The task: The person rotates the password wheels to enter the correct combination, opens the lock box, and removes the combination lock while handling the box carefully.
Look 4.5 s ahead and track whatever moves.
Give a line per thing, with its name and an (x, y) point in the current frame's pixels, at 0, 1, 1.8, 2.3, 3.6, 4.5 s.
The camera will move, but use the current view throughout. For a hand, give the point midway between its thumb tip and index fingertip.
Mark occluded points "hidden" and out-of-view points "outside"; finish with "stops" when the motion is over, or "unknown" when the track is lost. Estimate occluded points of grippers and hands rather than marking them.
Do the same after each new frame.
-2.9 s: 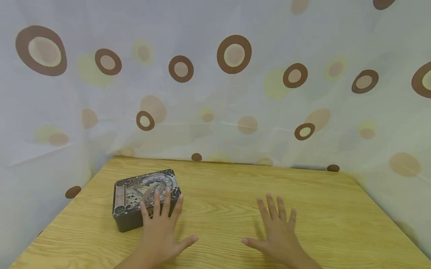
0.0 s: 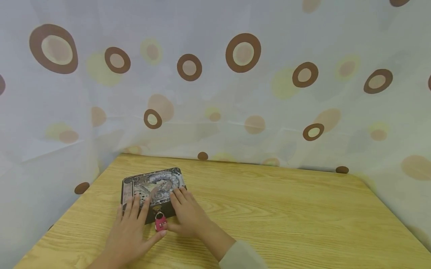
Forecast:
black decorated tin box: (154, 194) (155, 195) (163, 194) (169, 193) (182, 193) (192, 193)
pink combination padlock: (161, 223) (161, 222) (165, 223) (168, 221) (178, 220) (187, 219)
right hand: (174, 205) (176, 201) (184, 201) (189, 202) unknown

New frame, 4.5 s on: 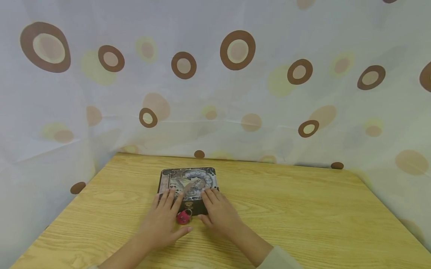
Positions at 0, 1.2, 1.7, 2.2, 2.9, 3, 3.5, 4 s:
black decorated tin box: (189, 191) (204, 192) (210, 192) (218, 192) (226, 193) (228, 193) (231, 193) (234, 194)
pink combination padlock: (184, 217) (197, 217) (204, 217) (212, 218) (220, 218) (222, 218) (226, 219) (228, 220)
right hand: (206, 201) (221, 202) (227, 203) (235, 203) (242, 205) (244, 205) (247, 205) (249, 206)

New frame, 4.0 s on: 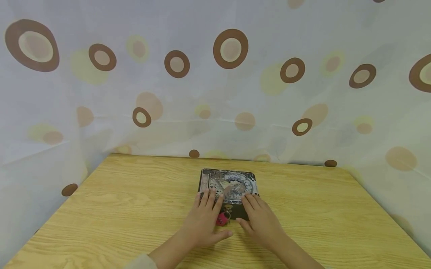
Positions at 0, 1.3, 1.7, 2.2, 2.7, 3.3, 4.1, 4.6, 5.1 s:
left hand: (232, 209) (233, 210) (232, 210) (230, 216) (229, 221) (230, 221) (229, 221) (232, 224) (233, 223)
right hand: (244, 205) (246, 206) (246, 205) (243, 212) (239, 220) (237, 222) stops

